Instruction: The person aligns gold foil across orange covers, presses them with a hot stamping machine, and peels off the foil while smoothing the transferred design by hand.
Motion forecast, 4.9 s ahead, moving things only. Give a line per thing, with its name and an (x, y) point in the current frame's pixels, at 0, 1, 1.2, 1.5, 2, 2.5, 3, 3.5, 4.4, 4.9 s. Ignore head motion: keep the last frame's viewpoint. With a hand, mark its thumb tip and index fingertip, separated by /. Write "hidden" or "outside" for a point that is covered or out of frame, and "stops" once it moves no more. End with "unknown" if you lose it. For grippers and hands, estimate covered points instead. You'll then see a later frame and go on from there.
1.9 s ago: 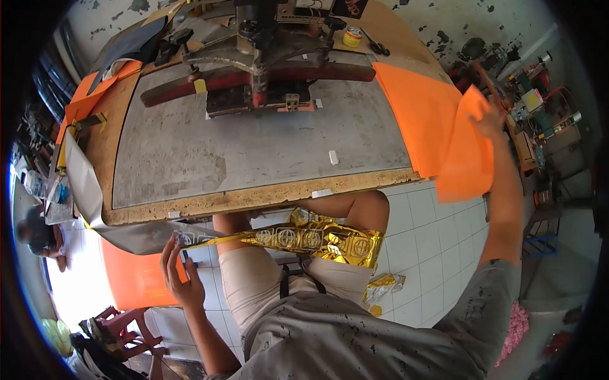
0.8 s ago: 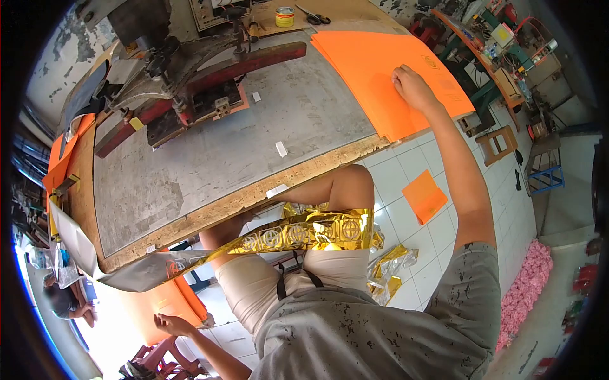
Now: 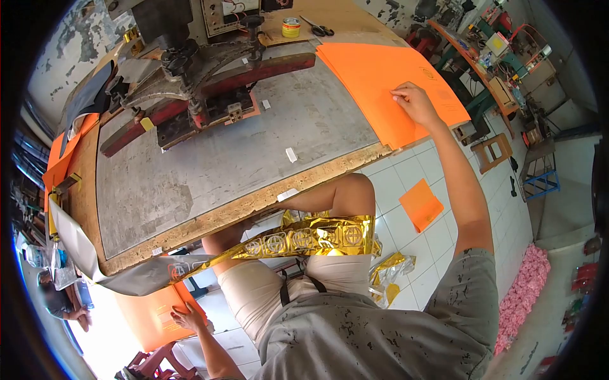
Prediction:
orange cover sheet: (154, 313) (154, 313) (154, 313) (154, 313) (154, 313) (151, 312) (144, 315) (187, 342) (202, 246) (169, 215)
left hand: (184, 303)/(169, 307) (184, 304)/(170, 306) (185, 305)/(170, 306) (185, 306)/(170, 307) (184, 305)/(170, 306) (169, 308)/(173, 314) (150, 328)/(150, 331) (220, 345)/(200, 337) (120, 291)/(102, 272) (199, 243)/(180, 208)
right hand: (394, 98)/(394, 95) (396, 92)/(398, 90) (395, 90)/(397, 89) (395, 92)/(394, 89) (396, 81)/(398, 81) (419, 229)/(420, 225) (311, 265)/(307, 267) (187, 341)/(177, 329) (290, 165)/(295, 132) (261, 209)/(256, 176)

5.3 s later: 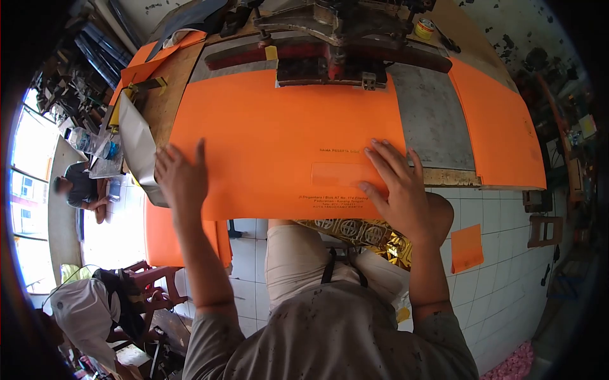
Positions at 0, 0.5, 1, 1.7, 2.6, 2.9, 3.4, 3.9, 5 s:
orange cover sheet: (285, 147) (286, 140) (285, 129) (288, 123) (291, 126) (290, 125) (285, 125) (285, 129) (286, 135)
left hand: (210, 144)/(175, 141) (244, 158)/(237, 135) (238, 188)/(234, 166) (243, 179)/(234, 150) (241, 184)/(236, 159) (241, 185)/(237, 161) (235, 186)/(229, 163) (234, 184)/(228, 167) (233, 187)/(227, 169)
right hand: (363, 185)/(374, 150) (379, 152)/(376, 128) (397, 191)/(394, 162) (393, 184)/(392, 150) (400, 195)/(400, 159) (399, 194)/(400, 160) (397, 193)/(397, 167) (397, 198)/(395, 177) (395, 202)/(396, 180)

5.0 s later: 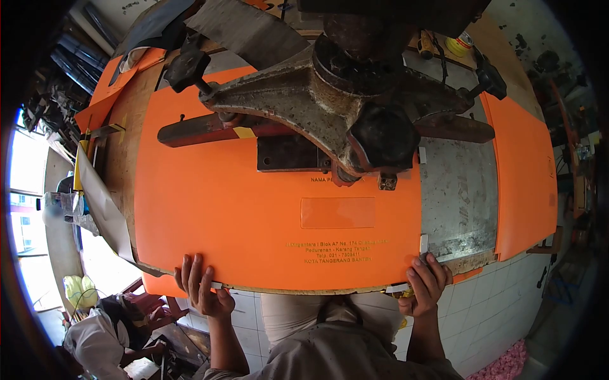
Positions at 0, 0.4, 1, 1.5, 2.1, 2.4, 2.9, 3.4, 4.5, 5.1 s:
gold foil strip: (299, 273) (299, 273) (299, 273) (299, 273) (299, 273) (299, 273) (278, 257) (270, 319) (302, 200) (248, 149)
left hand: (218, 290)/(207, 265) (218, 291)/(206, 267) (228, 316)/(217, 308) (255, 299)/(253, 294) (266, 309)/(268, 308) (335, 348)/(346, 332) (196, 283)/(181, 281) (167, 318)/(153, 307) (158, 203)/(151, 170) (169, 174)/(171, 135)

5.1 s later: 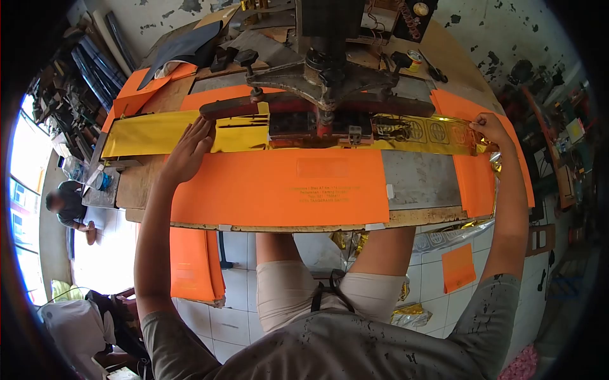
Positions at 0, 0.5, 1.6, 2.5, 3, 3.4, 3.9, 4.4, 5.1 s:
gold foil strip: (262, 132) (263, 131) (268, 153) (268, 153) (268, 153) (283, 170) (277, 210) (292, 246) (260, 244)
left hand: (206, 139)/(208, 117) (213, 139)/(214, 120) (267, 262)/(278, 264) (290, 254)/(299, 249) (288, 253)/(296, 248) (288, 253)/(297, 247) (314, 266)/(321, 253) (352, 276)/(359, 242) (356, 292)/(365, 271)
right hand: (471, 125)/(476, 127) (472, 124)/(477, 126) (420, 166)/(426, 151) (411, 172)/(414, 153) (406, 166)/(405, 149) (419, 172)/(416, 155) (429, 211)/(425, 196) (403, 294)/(402, 277) (397, 300)/(402, 288)

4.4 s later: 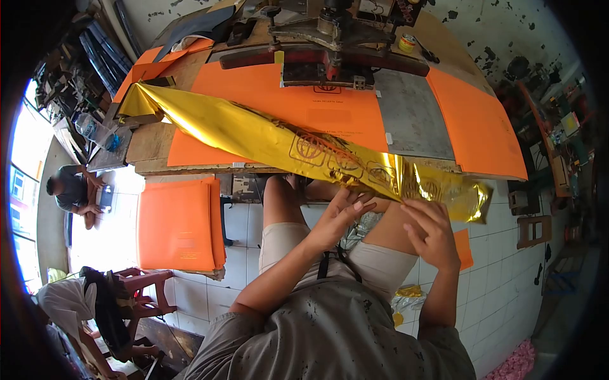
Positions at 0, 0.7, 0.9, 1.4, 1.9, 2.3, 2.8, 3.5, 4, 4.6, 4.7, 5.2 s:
gold foil strip: (309, 147) (279, 156) (277, 157) (277, 160) (276, 215) (259, 215) (246, 228) (245, 230) (237, 243) (242, 215) (337, 176) (337, 176)
left hand: (359, 203)/(364, 177) (364, 223)/(370, 207) (364, 225)/(371, 210) (362, 231)/(369, 213) (297, 270)/(296, 226) (227, 242)/(218, 202) (187, 236)/(182, 205) (164, 228)/(160, 215) (150, 232)/(149, 224) (175, 184)/(156, 173) (191, 164)/(177, 148) (190, 140)/(174, 128)
right hand: (408, 226)/(406, 207) (403, 234)/(407, 222) (405, 223)/(410, 206) (403, 215)/(400, 200) (402, 257)/(406, 253) (398, 263)/(403, 260) (395, 263)/(400, 259) (385, 219)/(386, 210) (409, 188)/(430, 170) (411, 187)/(428, 168) (409, 182)/(423, 163) (368, 137)/(383, 123)

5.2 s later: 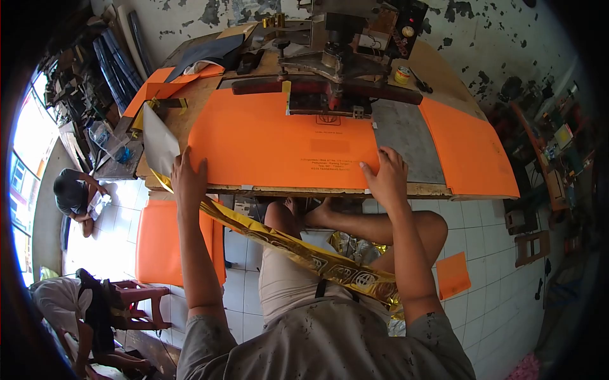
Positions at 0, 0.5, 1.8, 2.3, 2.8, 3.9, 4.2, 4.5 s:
orange cover sheet: (284, 141) (281, 155) (291, 162) (290, 163) (287, 163) (289, 166) (290, 165) (287, 182)
left hand: (202, 161)/(187, 148) (183, 171)/(172, 151) (336, 205)/(335, 174) (329, 205)/(329, 182) (327, 205)/(326, 185) (318, 199)/(322, 177) (315, 199)/(321, 186) (217, 194)/(207, 182)
right hand: (364, 164)/(378, 151) (377, 178)/(383, 161) (358, 196)/(364, 178) (327, 180)/(333, 155) (316, 181)/(320, 153) (388, 203)/(391, 200) (373, 215)/(376, 209) (374, 218)/(373, 214)

